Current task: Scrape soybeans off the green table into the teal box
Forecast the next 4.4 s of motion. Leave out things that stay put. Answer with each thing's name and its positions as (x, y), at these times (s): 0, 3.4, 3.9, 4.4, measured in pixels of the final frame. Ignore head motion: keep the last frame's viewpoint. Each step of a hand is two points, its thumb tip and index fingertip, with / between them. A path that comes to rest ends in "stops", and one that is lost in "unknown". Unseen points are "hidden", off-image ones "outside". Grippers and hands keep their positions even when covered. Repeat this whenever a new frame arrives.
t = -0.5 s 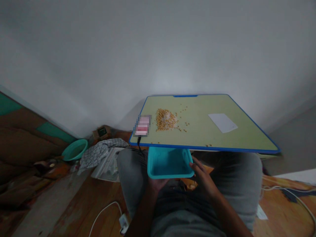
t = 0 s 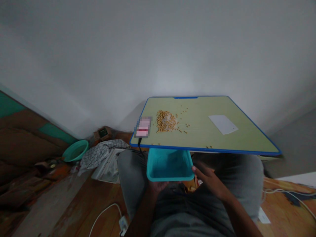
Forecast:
left hand: (157, 159)/(169, 158) (159, 164)/(169, 165) unknown
right hand: (192, 166)/(188, 162) (219, 126)/(230, 119) stops

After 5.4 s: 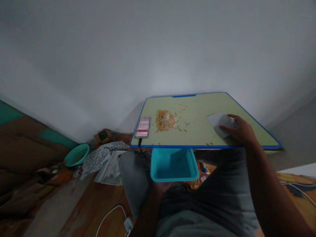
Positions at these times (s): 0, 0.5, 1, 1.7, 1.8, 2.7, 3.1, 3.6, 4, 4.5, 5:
teal plastic box: (174, 165) (177, 165) (185, 166) (197, 168) (197, 168) (191, 167) (167, 163) stops
white scraper card: (221, 124) (220, 129) (219, 129) (214, 135) (214, 136) (214, 139) (213, 134) (192, 123) (182, 125) (178, 127) (178, 127)
right hand: (220, 125)/(227, 116) (221, 131)/(225, 119) (219, 131)/(224, 121) (216, 138)/(213, 125) (216, 139)/(213, 126) (216, 142)/(211, 129) (216, 137)/(213, 124) (198, 126)/(197, 114) (188, 127)/(187, 118) (186, 128)/(185, 119) (187, 133)/(185, 120)

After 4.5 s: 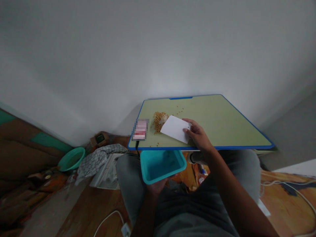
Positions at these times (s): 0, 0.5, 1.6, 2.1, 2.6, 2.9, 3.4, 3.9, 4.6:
white scraper card: (176, 129) (175, 129) (171, 133) (170, 135) (169, 137) (170, 137) (166, 135) (163, 137) (162, 136)
left hand: (149, 165)/(159, 158) (148, 164)/(159, 158) (149, 163)/(161, 157) (149, 163)/(161, 155) (148, 161)/(159, 150) (148, 162)/(161, 152) stops
right hand: (183, 130)/(182, 121) (184, 135)/(183, 122) (181, 136)/(177, 123) (179, 137)/(175, 124) (179, 137)/(174, 125) (179, 137)/(174, 125) (177, 136)/(173, 124) (174, 137)/(168, 124) (173, 137)/(168, 124)

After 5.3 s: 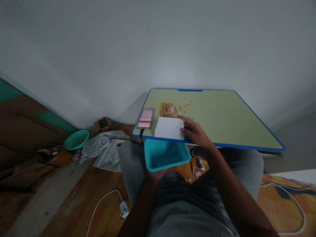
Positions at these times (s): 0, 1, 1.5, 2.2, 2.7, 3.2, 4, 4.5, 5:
white scraper card: (169, 128) (219, 99) (214, 104) (213, 111) (212, 114) (210, 116) (206, 117) (202, 118) (200, 119)
right hand: (180, 129)/(176, 117) (226, 106)/(231, 97) (222, 110)/(225, 100) (221, 116)/(224, 107) (219, 119)/(224, 110) (217, 120)/(220, 110) (213, 122)/(215, 113) (211, 122)/(213, 113) (208, 124)/(211, 116)

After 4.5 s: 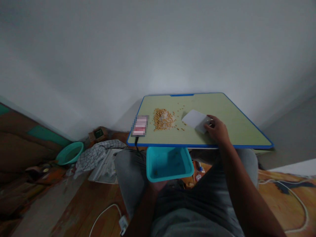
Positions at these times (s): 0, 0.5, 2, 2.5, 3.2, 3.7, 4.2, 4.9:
teal plastic box: (169, 163) (169, 163) (173, 164) (179, 164) (190, 164) (185, 163) (179, 163) (176, 163)
white scraper card: (196, 121) (194, 123) (194, 127) (205, 126) (211, 139) (205, 140) (201, 140) (200, 141)
right hand: (204, 125)/(206, 116) (201, 127)/(204, 119) (197, 133)/(200, 120) (211, 129)/(211, 118) (220, 144)/(218, 132) (215, 144)/(211, 132) (211, 144)/(207, 131) (209, 145)/(205, 132)

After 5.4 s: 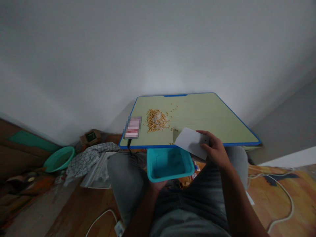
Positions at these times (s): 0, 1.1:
right hand: (201, 146)/(196, 134) (201, 140)/(201, 127)

